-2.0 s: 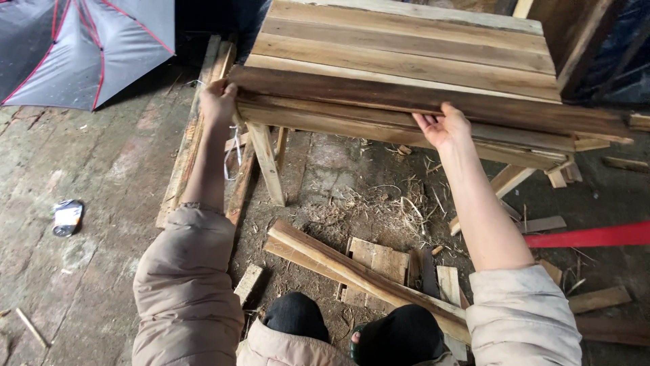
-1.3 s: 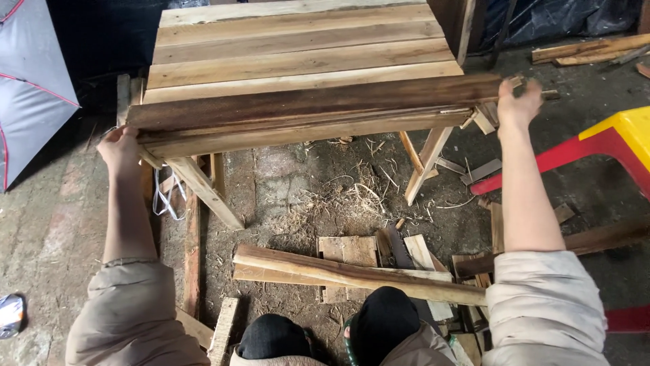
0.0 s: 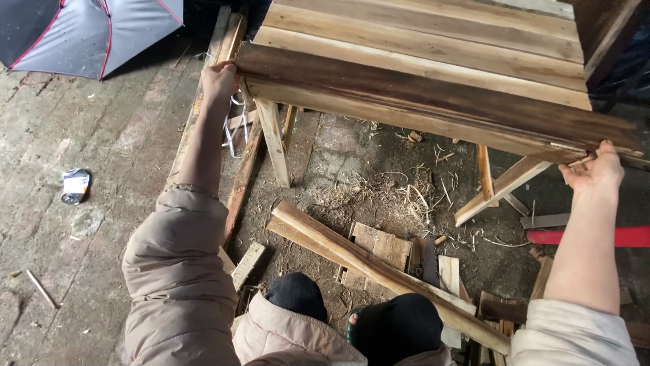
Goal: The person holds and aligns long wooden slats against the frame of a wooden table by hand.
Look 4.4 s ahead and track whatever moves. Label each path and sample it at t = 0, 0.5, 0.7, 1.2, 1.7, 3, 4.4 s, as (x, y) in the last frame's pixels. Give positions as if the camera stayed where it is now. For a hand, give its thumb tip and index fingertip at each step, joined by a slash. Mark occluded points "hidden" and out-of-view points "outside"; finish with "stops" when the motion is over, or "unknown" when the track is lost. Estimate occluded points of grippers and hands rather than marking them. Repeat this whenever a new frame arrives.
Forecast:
stack of dark brown wide slats: (427, 95) (430, 91) (449, 94) (461, 97) (469, 98) (439, 95) (463, 94)
right hand: (603, 140)/(598, 147) (607, 137)/(594, 147) (609, 140)/(595, 146) (602, 138)/(594, 141) (602, 139)/(591, 139) (608, 136)/(606, 146) (616, 141)/(607, 144)

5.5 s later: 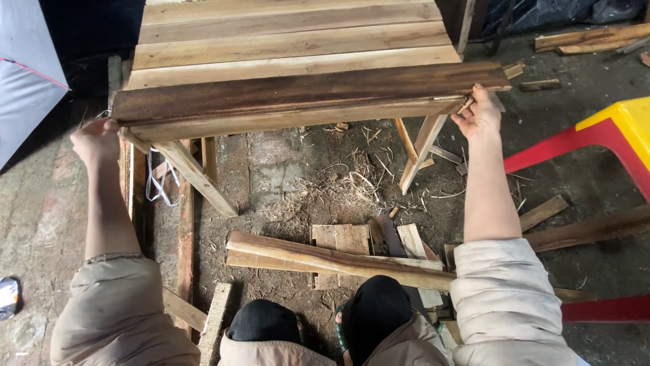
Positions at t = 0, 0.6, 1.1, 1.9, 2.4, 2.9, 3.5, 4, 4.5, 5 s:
left hand: (114, 124)/(113, 118) (101, 126)/(100, 121) (100, 127)/(99, 123) (96, 126)/(81, 128) (220, 186)/(223, 169) (252, 220)/(248, 204) (233, 236)/(228, 221) (243, 230)/(237, 215) (246, 224)/(242, 209) (243, 225)/(239, 210)
right hand: (472, 84)/(471, 90) (465, 85)/(460, 95) (464, 85)/(464, 92) (472, 98)/(457, 103) (432, 133)/(428, 141) (411, 221)/(407, 219) (431, 278)/(434, 281) (424, 293)/(427, 293) (474, 321)/(483, 322) (412, 293)/(445, 286)

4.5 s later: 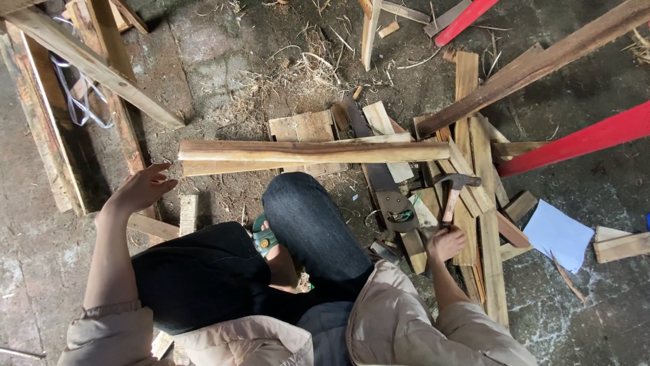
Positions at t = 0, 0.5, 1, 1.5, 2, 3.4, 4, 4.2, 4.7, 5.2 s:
hand saw with green handle: (382, 183) (382, 183) (378, 183) (390, 196) (395, 184) (319, 146) stops
left hand: (177, 183)/(171, 164) (173, 184)/(168, 166) (173, 186)/(167, 167) (176, 187)/(169, 168) (177, 189)/(167, 172) (213, 122)/(211, 102) outside outside outside (144, 28)/outside
right hand: (448, 231)/(457, 230) (386, 215)/(419, 203) (394, 209)/(406, 210) (415, 221)/(418, 232) (422, 207)/(432, 208) (323, 87)/(311, 70) (239, 163)/(238, 153) (245, 162)/(239, 149) (249, 168)/(240, 150) (251, 156)/(248, 143)

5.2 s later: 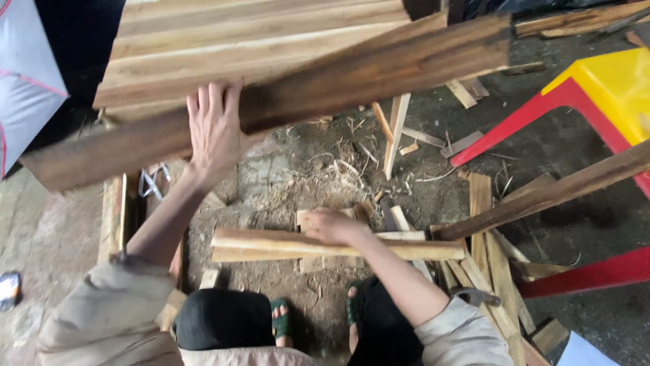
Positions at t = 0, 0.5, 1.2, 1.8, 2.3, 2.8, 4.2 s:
stack of dark brown wide slats: (279, 102) (268, 173) (261, 199) (261, 196) (268, 189) (257, 193) (276, 189)
pair of pale narrow slats: (337, 247) (337, 247) (362, 250) (363, 258) (362, 260) (347, 255) (578, 164)
left hand: (261, 141)/(239, 86) (227, 225)/(193, 191) (233, 249)/(195, 216) (231, 247)/(192, 214) (231, 248)/(191, 216) (226, 247)/(185, 215) (239, 241)/(203, 204)
right hand: (308, 238)/(305, 226) (357, 238)/(358, 225) (345, 267)/(346, 237) (342, 264)/(346, 242) (340, 271)/(342, 243) (326, 260)/(328, 235) (562, 189)/(535, 151)

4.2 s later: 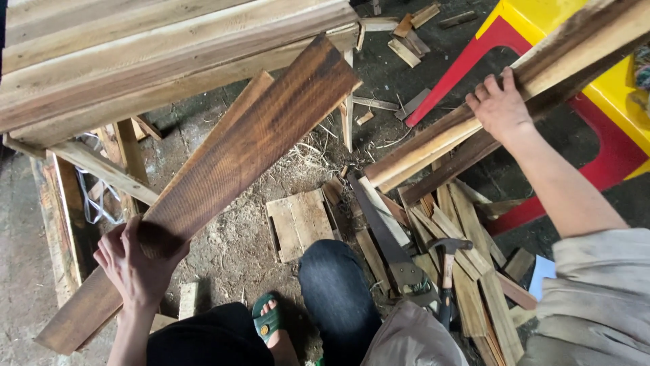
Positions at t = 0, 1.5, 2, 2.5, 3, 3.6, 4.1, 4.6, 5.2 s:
stack of dark brown wide slats: (213, 183) (223, 190) (221, 195) (238, 190) (254, 187) (265, 179) (286, 136) (280, 107) (283, 118)
pair of pale narrow slats: (503, 99) (484, 99) (462, 103) stops
left hand: (190, 246)/(137, 216) (195, 240)/(152, 204) (198, 240)/(156, 205) (211, 236)/(176, 200) (231, 242)/(210, 202) (225, 229)/(233, 210) (248, 192)/(237, 196) (276, 171)/(277, 175) (291, 170)/(289, 168)
right hand: (496, 126)/(467, 95) (476, 127)/(455, 102) (455, 123)/(431, 99) (302, 196)/(289, 164) (264, 166)/(264, 138) (298, 164)/(281, 142) (297, 112)/(301, 104) (249, 115)/(258, 86) (248, 112)/(261, 80)

